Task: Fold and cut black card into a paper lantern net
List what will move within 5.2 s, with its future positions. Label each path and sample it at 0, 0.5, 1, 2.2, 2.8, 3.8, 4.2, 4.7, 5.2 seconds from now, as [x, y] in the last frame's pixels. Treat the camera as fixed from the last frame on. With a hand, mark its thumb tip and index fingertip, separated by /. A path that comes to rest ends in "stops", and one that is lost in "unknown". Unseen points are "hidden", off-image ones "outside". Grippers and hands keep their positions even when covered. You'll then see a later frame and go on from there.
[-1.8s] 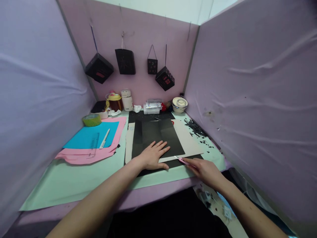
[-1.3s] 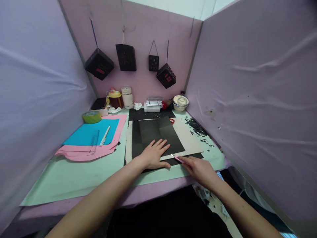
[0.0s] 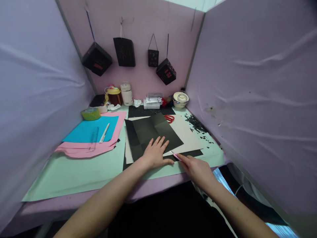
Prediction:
black card sheet: hidden hidden [151, 135] [132, 133] [131, 135] [136, 134] [137, 133] [139, 133] [139, 133]
pink craft knife: [177, 157] [177, 157] [181, 156] [161, 164] [160, 162] [162, 163] [162, 162] [162, 159] [161, 159]
right hand: [181, 161]/[177, 155] [182, 161]/[176, 154] [187, 162]/[181, 155] [170, 176]/[161, 164] [168, 177]/[160, 160] [174, 175]/[162, 161] [174, 173]/[162, 160] [174, 167]/[162, 158] [173, 166]/[161, 157]

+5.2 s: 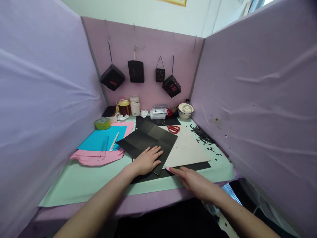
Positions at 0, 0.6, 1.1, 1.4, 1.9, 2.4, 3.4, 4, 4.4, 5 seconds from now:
black card sheet: [147, 142] [148, 142] [152, 144] [151, 144] [149, 144] [150, 143] [159, 143] [157, 142] [159, 140] [158, 144]
pink craft knife: [169, 169] [170, 169] [203, 144] [189, 138] [188, 138] [189, 139] hidden [178, 148] stops
right hand: [181, 178]/[168, 168] [181, 176]/[168, 168] [199, 151]/[196, 149] [185, 141]/[186, 145] [186, 143]/[186, 145] [189, 144]/[189, 139] [187, 155]/[182, 140] [180, 145]/[179, 144] [180, 136]/[179, 137] [176, 136]/[177, 140]

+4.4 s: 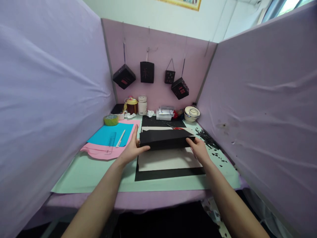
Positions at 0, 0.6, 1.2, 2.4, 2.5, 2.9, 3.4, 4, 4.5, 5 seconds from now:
black card sheet: [165, 139] [164, 144] [164, 144] [164, 145] [164, 145] [163, 146] [163, 147] [163, 148] [164, 144] [164, 145]
left hand: [150, 145]/[137, 126] [148, 141]/[143, 132] [147, 142]/[142, 132] [170, 167]/[165, 150] [171, 168]/[165, 150] [171, 171]/[166, 152] [165, 160]/[168, 158] [152, 153]/[150, 155] [140, 152]/[145, 149] [143, 153]/[150, 148]
right hand: [187, 138]/[185, 139] [182, 138]/[183, 142] [179, 145]/[185, 139] [170, 164]/[170, 151] [172, 165]/[173, 151] [173, 163]/[173, 149] [171, 159]/[170, 157] [185, 153]/[183, 153] [194, 152]/[187, 151] [191, 161]/[183, 158]

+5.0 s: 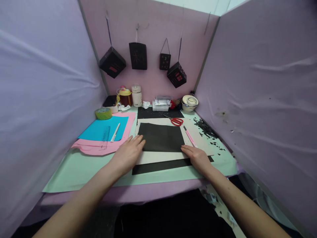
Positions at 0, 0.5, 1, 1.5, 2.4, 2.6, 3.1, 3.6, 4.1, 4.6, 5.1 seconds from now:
pink craft knife: [190, 137] [192, 139] [202, 138] [216, 152] [213, 160] [209, 161] [205, 162] [202, 163] [199, 165] [199, 161] [198, 163]
left hand: [138, 148]/[146, 142] [178, 158]/[170, 141] [177, 158]/[174, 142] [170, 152]/[171, 143] [174, 153]/[174, 145] [177, 163]/[181, 149] [178, 167]/[180, 149] unknown
right hand: [190, 152]/[181, 149] [195, 144]/[192, 139] [205, 141]/[201, 144] [207, 156]/[200, 155] [203, 164]/[195, 158] [203, 165]/[194, 157] [200, 164]/[191, 159] [198, 166]/[189, 159] stops

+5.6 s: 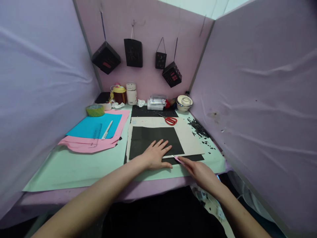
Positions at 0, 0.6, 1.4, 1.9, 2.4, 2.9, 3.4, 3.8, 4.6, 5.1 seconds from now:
black card sheet: [156, 141] hidden hidden [148, 139] [143, 137] [141, 137] [141, 137] [141, 136] [139, 138] [141, 140]
pink craft knife: [178, 160] [175, 161] [174, 161] [183, 164] [173, 174] [163, 172] [162, 169] [159, 165] [163, 165] [161, 167]
right hand: [183, 164]/[177, 157] [182, 167]/[176, 159] [180, 168]/[174, 159] [188, 171]/[183, 162] [177, 177]/[174, 182] [166, 180]/[161, 168] [167, 178]/[160, 165] [166, 177]/[159, 163] [173, 177]/[164, 164] [172, 177]/[162, 165]

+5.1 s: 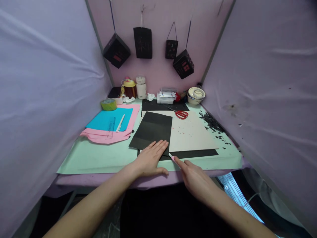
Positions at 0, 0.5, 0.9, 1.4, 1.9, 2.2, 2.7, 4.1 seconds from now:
black card sheet: [153, 132] [153, 133] [153, 132] [153, 132] [153, 132] [153, 132] [153, 132] [144, 131]
pink craft knife: [173, 159] [174, 154] [175, 151] [178, 150] [178, 149] [180, 149] [199, 143] hidden
right hand: [184, 169]/[174, 157] [183, 162]/[173, 152] [183, 157]/[173, 151] [187, 153]/[176, 148] [187, 151]/[177, 147] [191, 153]/[180, 147] [202, 148]/[198, 136] [182, 139]/[187, 118]

